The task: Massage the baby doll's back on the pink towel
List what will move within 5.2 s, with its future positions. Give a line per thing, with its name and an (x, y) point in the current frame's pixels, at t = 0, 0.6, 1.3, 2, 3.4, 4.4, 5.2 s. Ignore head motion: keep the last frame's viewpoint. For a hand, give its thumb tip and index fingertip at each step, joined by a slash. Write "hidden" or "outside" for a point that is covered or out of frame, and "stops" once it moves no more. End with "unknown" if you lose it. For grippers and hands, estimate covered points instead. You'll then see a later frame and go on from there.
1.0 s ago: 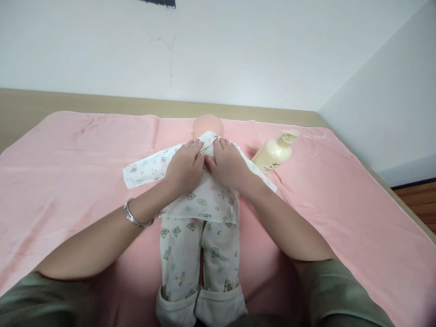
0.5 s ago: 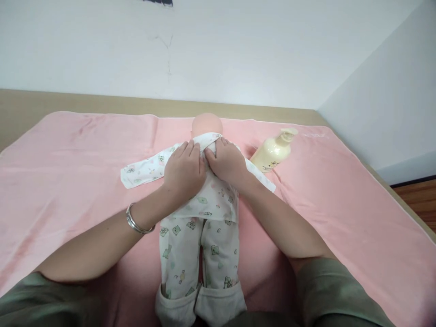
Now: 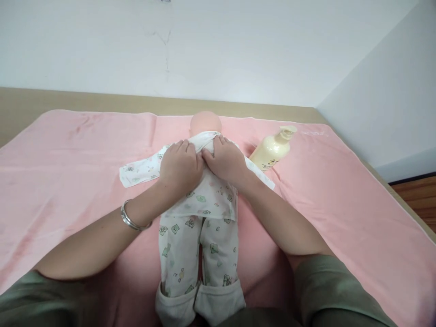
left hand: (197, 152)/(195, 156) (195, 149)/(196, 151) (196, 151)/(196, 156) (191, 143)/(192, 153) (189, 144)/(195, 136) unknown
right hand: (205, 147)/(214, 138) (204, 149)/(213, 144) (205, 148)/(217, 133) (200, 153)/(209, 140) (198, 150)/(193, 131) (200, 157)/(191, 135) (286, 95)/(286, 65)

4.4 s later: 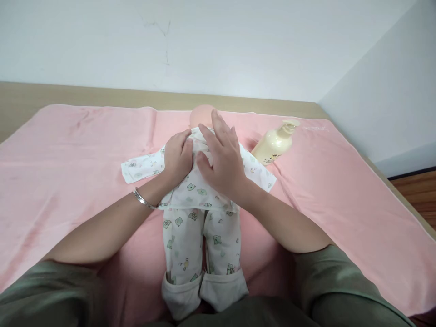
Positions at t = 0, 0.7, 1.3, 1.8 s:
right hand: (202, 151)/(193, 129) (290, 87)/(291, 56) (269, 105)/(270, 120) unknown

